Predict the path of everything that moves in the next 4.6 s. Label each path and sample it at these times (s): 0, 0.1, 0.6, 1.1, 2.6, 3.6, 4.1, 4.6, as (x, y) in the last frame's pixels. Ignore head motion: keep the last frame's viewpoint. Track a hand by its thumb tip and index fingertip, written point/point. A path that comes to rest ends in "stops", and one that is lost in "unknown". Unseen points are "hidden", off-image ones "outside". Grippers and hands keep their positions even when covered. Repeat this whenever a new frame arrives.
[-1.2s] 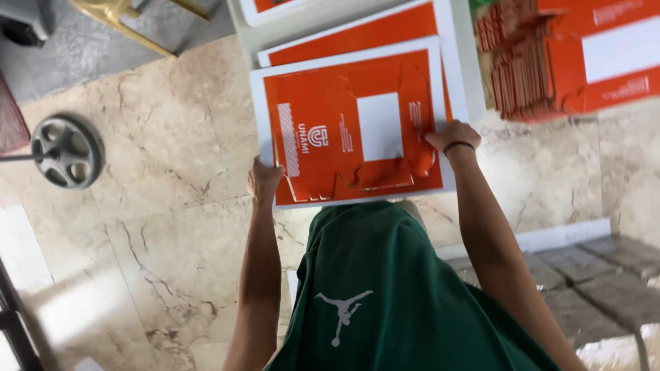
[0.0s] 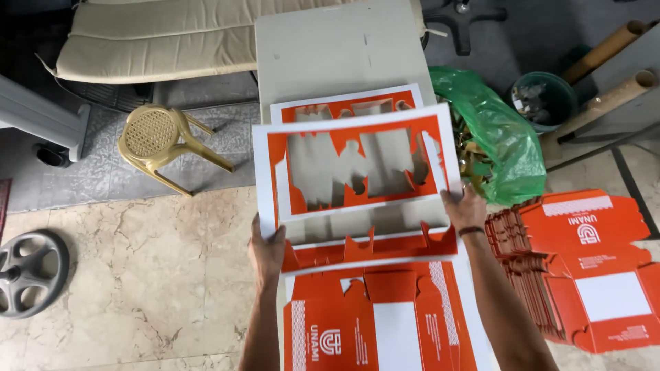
orange and white cut-out cardboard frame: (357, 185) (355, 158) (350, 141) (349, 136) (587, 229) (587, 229) hidden hidden
orange UNAMI flat box blank: (371, 332) (371, 332) (371, 332) (371, 332) (404, 340) outside stops
left hand: (283, 227)/(259, 212) (284, 200)/(262, 187) (295, 176)/(269, 161) (307, 218)/(311, 209) unknown
right hand: (443, 192)/(458, 184) (440, 167)/(456, 158) (419, 146)/(438, 142) (412, 202)/(410, 188) (482, 333)/(479, 320) outside unknown

